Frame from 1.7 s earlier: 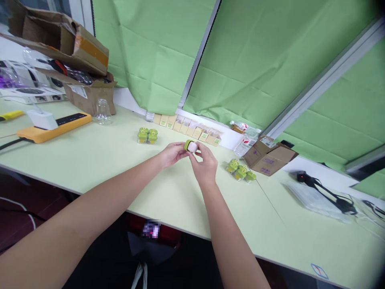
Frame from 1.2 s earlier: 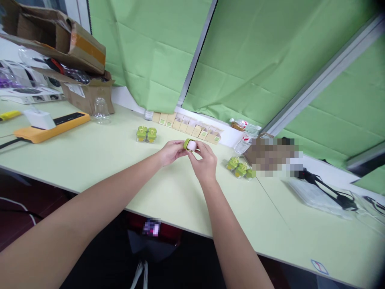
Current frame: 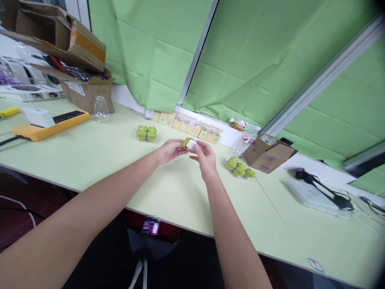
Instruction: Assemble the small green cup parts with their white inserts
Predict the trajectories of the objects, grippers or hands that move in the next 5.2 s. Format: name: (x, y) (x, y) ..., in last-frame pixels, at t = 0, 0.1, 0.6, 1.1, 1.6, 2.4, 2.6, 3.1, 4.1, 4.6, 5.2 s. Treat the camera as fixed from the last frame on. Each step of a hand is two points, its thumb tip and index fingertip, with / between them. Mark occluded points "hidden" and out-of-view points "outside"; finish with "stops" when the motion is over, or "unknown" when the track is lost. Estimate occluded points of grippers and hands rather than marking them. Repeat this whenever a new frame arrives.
green cup part: (186, 143) (185, 144) (184, 141) (185, 141) (184, 139) (193, 153) (194, 156) (196, 164) (188, 159) (191, 160) (196, 154)
white insert: (191, 144) (190, 144) (188, 141) (190, 141) (188, 138) (197, 158) (197, 161) (197, 169) (191, 162) (192, 165) (193, 157)
left hand: (187, 144)/(190, 142) (186, 143)/(189, 142) (185, 142)/(188, 140) (185, 142)/(188, 140) (184, 143)/(189, 140) (195, 151)/(193, 153) (196, 153)/(193, 155) (197, 159)/(195, 160) (191, 152)/(190, 154) (185, 146)/(184, 143) (186, 160)/(188, 147)
right hand: (197, 144)/(197, 143) (196, 146)/(198, 144) (194, 146)/(195, 145) (194, 148)/(196, 145) (192, 151)/(191, 150) (196, 152)/(194, 153) (196, 152)/(194, 153) (194, 153)/(194, 154) (189, 152)/(191, 153) (190, 154)/(191, 155) (199, 148)/(200, 153)

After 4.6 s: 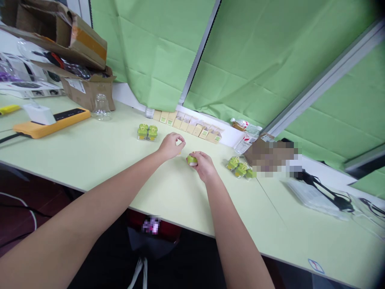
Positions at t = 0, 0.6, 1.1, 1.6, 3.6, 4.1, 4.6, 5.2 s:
green cup part: (192, 160) (197, 154) (197, 154) (190, 153) hidden (153, 138) stops
small clear cup: hidden (183, 152) (186, 153) (188, 161) hidden (152, 144) stops
green cup part: (231, 165) (231, 165) (231, 165) (231, 165) (231, 165) (227, 164) (223, 163) (193, 156)
small clear cup: (229, 168) (229, 168) (229, 168) (229, 168) (229, 168) (225, 166) (221, 165) (188, 158)
left hand: (187, 145)/(185, 143) (187, 160)/(189, 147) (192, 161)/(193, 146) (188, 168)/(190, 154) (169, 143)/(169, 134) (193, 162)/(185, 164) (186, 156)/(183, 157) (195, 164)/(194, 151)
right hand: (191, 154)/(193, 155) (200, 148)/(202, 152) (199, 149)/(200, 152) (195, 148)/(194, 150) (203, 152)/(204, 151) (228, 160)/(236, 159) (225, 159)/(226, 161) (195, 154)/(196, 155)

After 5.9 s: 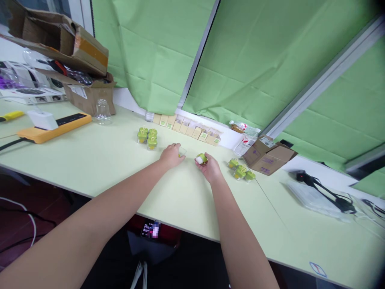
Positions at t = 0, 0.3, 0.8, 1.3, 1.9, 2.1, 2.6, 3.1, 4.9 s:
green cup part: (203, 158) (198, 155) (198, 155) (193, 152) (193, 153) (192, 152) (193, 153) hidden (187, 154)
left hand: (185, 156)/(182, 148) (193, 156)/(191, 148) (194, 163)/(193, 158) (194, 161)/(195, 151) (194, 161)/(194, 152) (194, 160)/(194, 151) (195, 162)/(197, 151) (191, 161)/(201, 152) (189, 158)/(192, 152)
right hand: (204, 152)/(205, 155) (196, 155)/(199, 154) (194, 155)/(195, 157) (203, 151)/(207, 158) (209, 159)/(213, 160) (203, 157)/(204, 157) (194, 152)/(191, 157) (191, 156)/(191, 160) unknown

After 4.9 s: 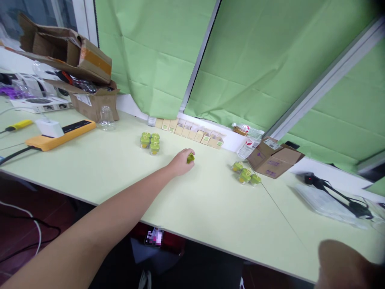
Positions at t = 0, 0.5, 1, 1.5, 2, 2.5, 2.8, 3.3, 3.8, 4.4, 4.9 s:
green cup part: (190, 158) (191, 158) (190, 157) (190, 157) (194, 157) (197, 159) (196, 158) (203, 156) (200, 158) (194, 165) (190, 170)
left hand: (192, 162)/(195, 156) (191, 162)/(195, 155) (191, 160)/(195, 156) (191, 156)/(193, 152) (192, 158)/(193, 145) (192, 160)/(191, 156) (193, 160)/(191, 161) (190, 149)/(189, 150) (193, 151)/(194, 154) (193, 150)/(193, 151) (192, 152)/(191, 152)

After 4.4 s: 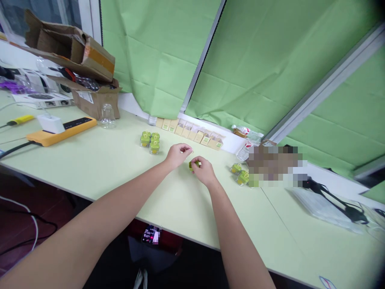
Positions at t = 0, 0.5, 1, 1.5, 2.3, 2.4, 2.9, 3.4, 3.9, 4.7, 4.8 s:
left hand: (192, 150)/(192, 151) (191, 152)/(190, 152) (191, 152)/(190, 152) (196, 155)/(192, 153) (195, 155)/(196, 153) (195, 155)/(197, 152) (195, 157)/(197, 156) (196, 172)/(198, 163) (188, 170)/(194, 168) (192, 165)/(196, 157) (193, 162)/(196, 154)
right hand: (193, 164)/(192, 164) (189, 166)/(189, 165) (207, 164)/(202, 164) (203, 158)/(200, 157) (199, 154)/(198, 157) (197, 154)/(197, 157) (197, 156)/(198, 156) (200, 158)/(201, 158) (196, 167)/(191, 167) (196, 162)/(192, 161) (196, 160)/(194, 159)

